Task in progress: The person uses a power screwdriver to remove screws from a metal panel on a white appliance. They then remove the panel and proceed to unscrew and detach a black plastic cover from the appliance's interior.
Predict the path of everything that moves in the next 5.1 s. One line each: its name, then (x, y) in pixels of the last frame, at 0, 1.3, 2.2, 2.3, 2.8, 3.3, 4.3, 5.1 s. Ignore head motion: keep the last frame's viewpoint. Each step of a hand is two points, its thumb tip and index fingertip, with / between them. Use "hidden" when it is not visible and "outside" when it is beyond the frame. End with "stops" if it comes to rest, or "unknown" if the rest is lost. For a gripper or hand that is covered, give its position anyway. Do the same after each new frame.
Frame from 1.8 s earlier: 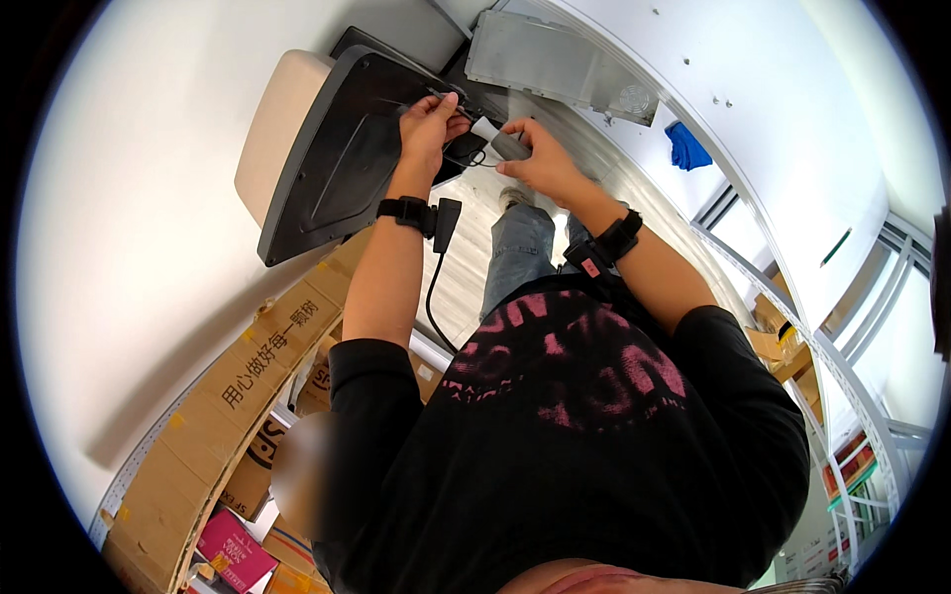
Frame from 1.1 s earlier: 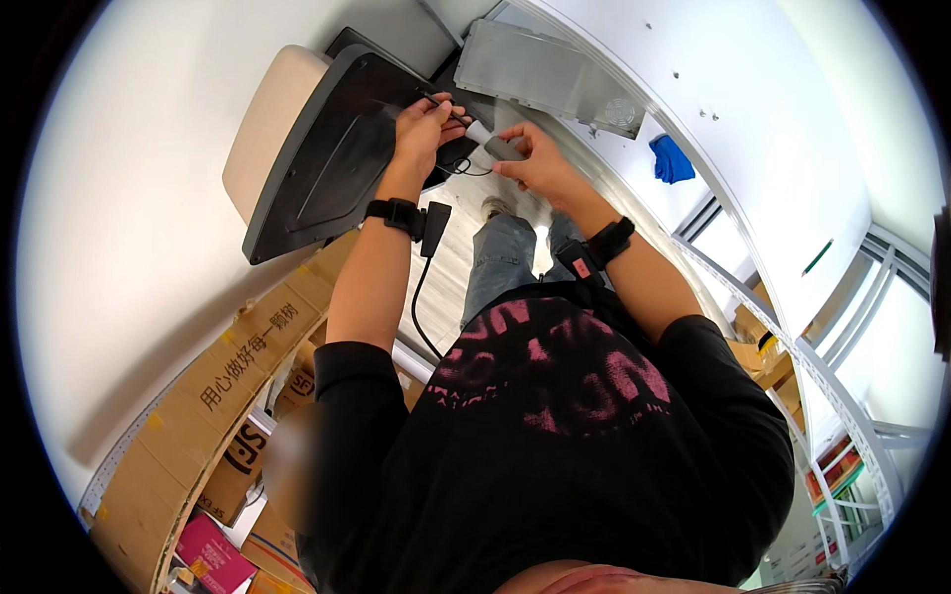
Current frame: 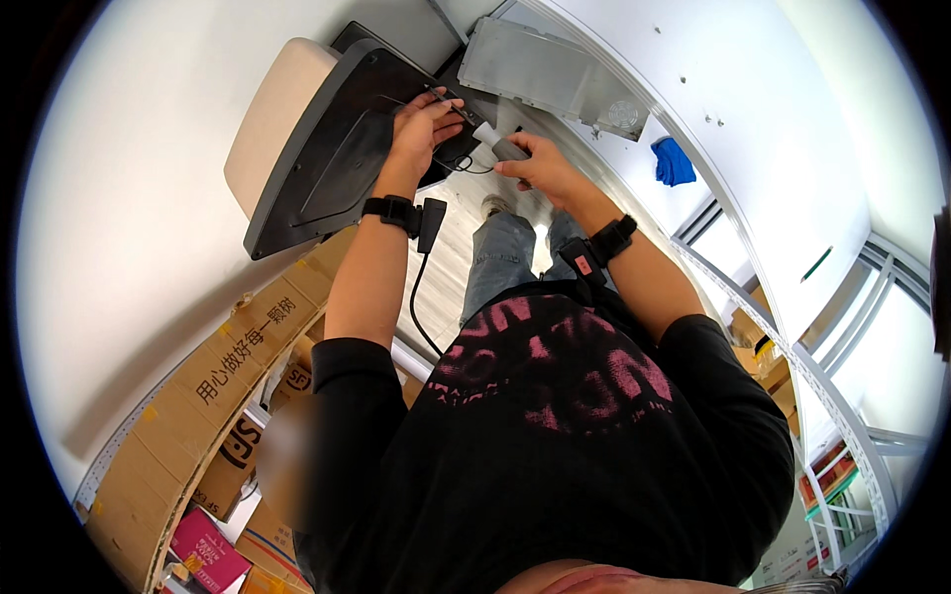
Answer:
gray-handled screwdriver: (495, 141) (678, 221) (583, 170) (531, 174) (415, 254) (392, 270) (381, 261) (382, 268)
left hand: (443, 101)/(445, 91) (686, 112)/(690, 107) (452, 197)/(454, 191) (411, 230)/(411, 225) (318, 297)/(320, 292) (342, 224)/(352, 215) stops
right hand: (496, 166)/(497, 150) (674, 246)/(678, 219) (586, 191)/(581, 175) (538, 190)/(534, 180) (420, 261)/(420, 250) (398, 274)/(396, 266) (382, 277)/(390, 259) (389, 275)/(389, 263)

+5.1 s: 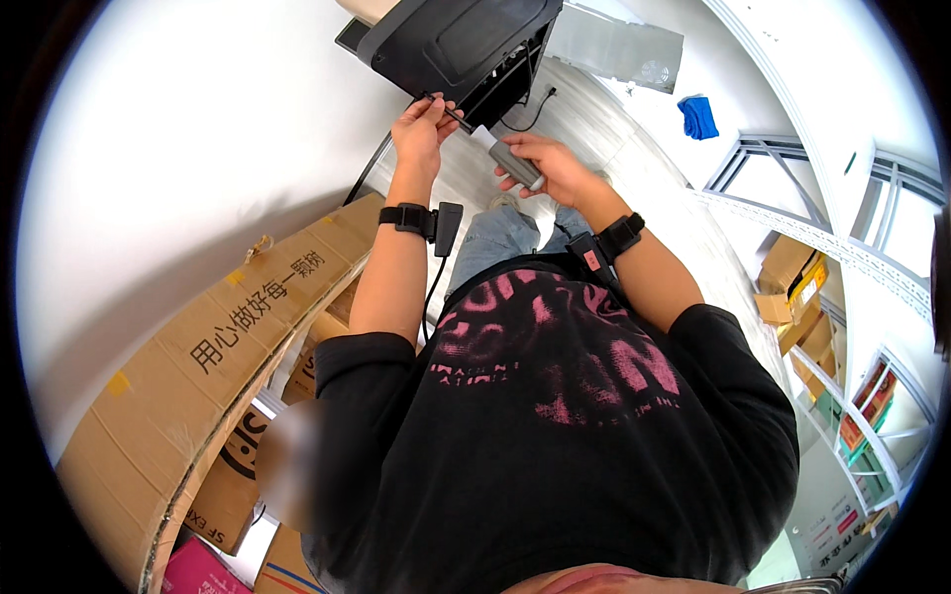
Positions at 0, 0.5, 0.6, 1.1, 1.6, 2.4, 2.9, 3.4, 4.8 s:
right hand: (510, 150)/(499, 148) (503, 164)/(503, 143) (501, 167)/(502, 139) (502, 167)/(500, 142) (506, 170)/(507, 138) (498, 170)/(497, 144) (512, 149)/(501, 145) (506, 165)/(507, 143) (506, 154)/(497, 148)

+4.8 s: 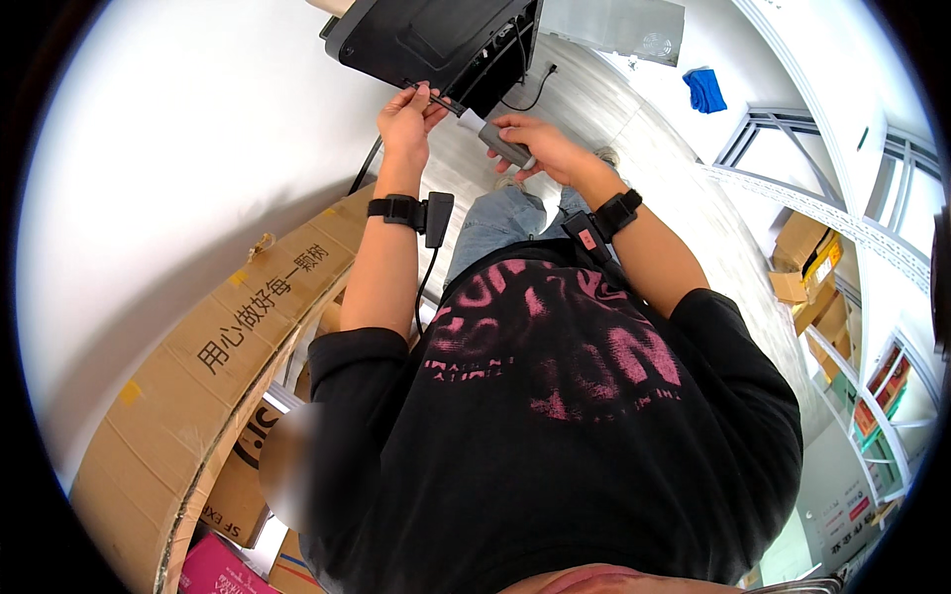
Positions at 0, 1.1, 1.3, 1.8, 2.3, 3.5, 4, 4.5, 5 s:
gray-handled screwdriver: (484, 131) (487, 125) (486, 125) (488, 126) (487, 126) (531, 129) (705, 135) (733, 105) (719, 83)
small silver screw: hidden hidden hidden hidden hidden (450, 78) (640, 3) outside outside
left hand: (424, 86)/(427, 86) (424, 83)/(425, 86) (422, 83)/(423, 86) (423, 82)/(424, 87) (423, 83)/(427, 84) (439, 74)/(455, 73) (671, 10)/(671, 15) outside outside
right hand: (497, 136)/(489, 130) (496, 146)/(494, 115) (490, 145)/(490, 119) (498, 128)/(494, 133) (497, 140)/(496, 130) (537, 155)/(541, 130) (697, 154)/(705, 137) (733, 121)/(734, 108) (723, 98)/(720, 84)

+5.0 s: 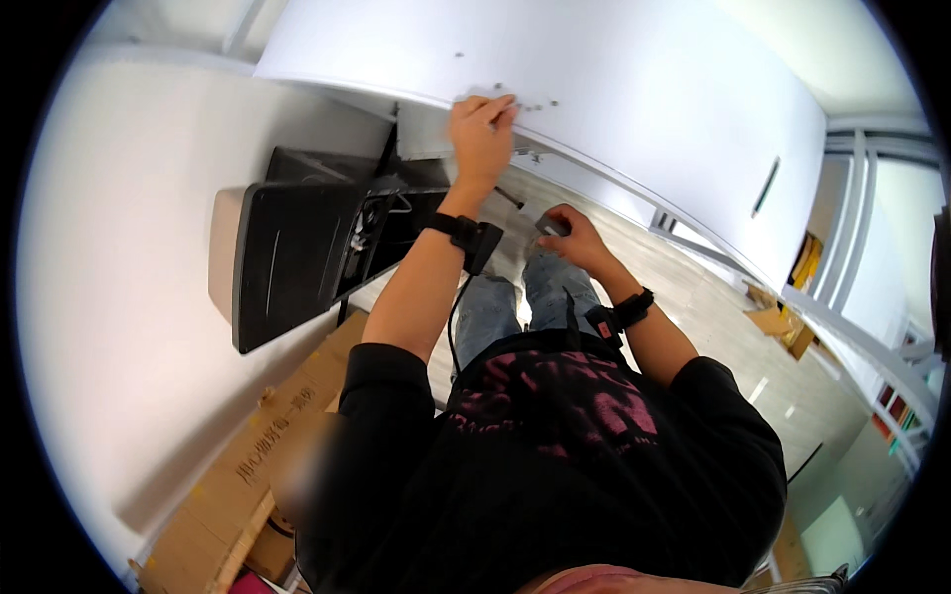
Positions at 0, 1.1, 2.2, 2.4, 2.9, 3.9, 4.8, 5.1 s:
gray-handled screwdriver: (541, 221) (422, 229) (420, 219) (419, 218) (416, 219) (423, 215) (438, 218) (461, 214)
small silver screw: hidden hidden hidden hidden hidden hidden (371, 191) (396, 174)
left hand: (511, 109)/(511, 99) (377, 195)/(380, 190) (373, 191)/(378, 188) (373, 191)/(377, 188) (375, 191)/(377, 190) (378, 192)/(378, 189) (369, 192)/(379, 187) (386, 180)/(395, 178)
right hand: (542, 241)/(546, 218) (429, 228)/(426, 231) (429, 216)/(425, 221) (432, 213)/(425, 220) (423, 227)/(422, 216) (429, 229)/(429, 212) (445, 235)/(444, 213) (471, 232)/(466, 209)

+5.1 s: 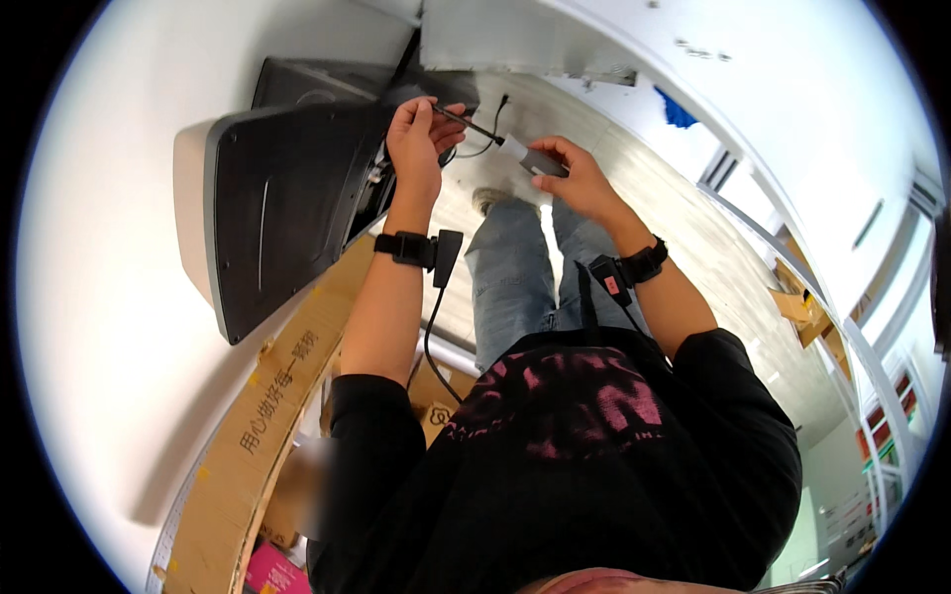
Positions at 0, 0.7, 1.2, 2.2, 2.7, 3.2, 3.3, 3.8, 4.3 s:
gray-handled screwdriver: (525, 154) (658, 185) (597, 171) (405, 279) (401, 279) stops
small silver screw: (438, 94) (653, 33) hidden hidden hidden hidden hidden hidden hidden
left hand: (423, 102)/(435, 99) (641, 32)/(643, 22) (527, 89)/(524, 71) (348, 254)/(356, 242) (346, 252)/(352, 239) (346, 252)/(352, 240) (345, 252)/(351, 241) (352, 252)/(354, 244) (354, 251)/(359, 248)
right hand: (536, 180)/(531, 149) (659, 215)/(664, 182) (605, 190)/(601, 163) (419, 283)/(413, 276) (417, 280)/(408, 277) stops

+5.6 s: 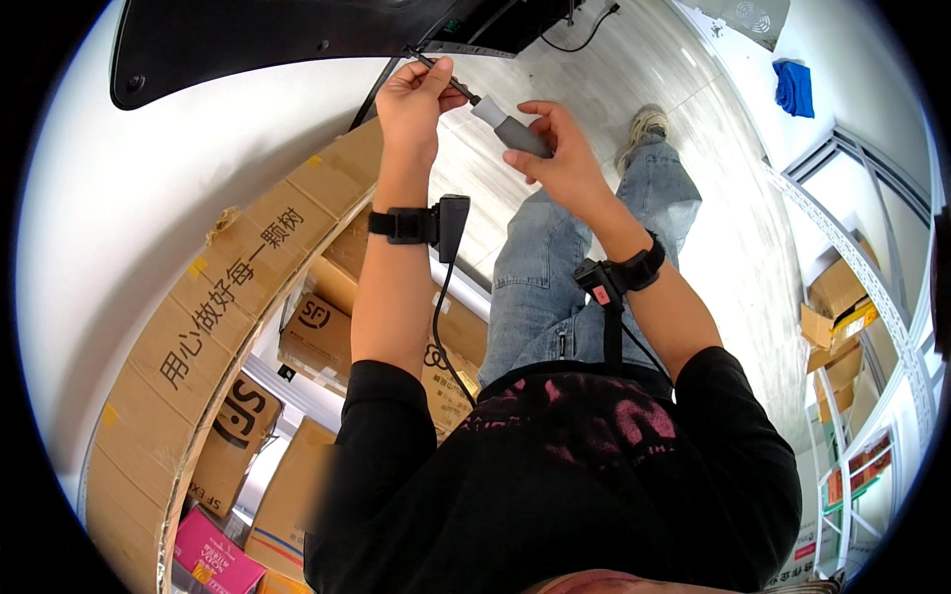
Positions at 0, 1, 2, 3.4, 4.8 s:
gray-handled screwdriver: (501, 122) (506, 122) (740, 164) (869, 178) outside
left hand: (444, 61)/(450, 68) (437, 58)/(443, 60) (691, 5)/(695, 19) unknown
right hand: (512, 149)/(521, 114) (514, 155)/(514, 125) (735, 206)/(747, 167) (864, 208)/(866, 184) outside

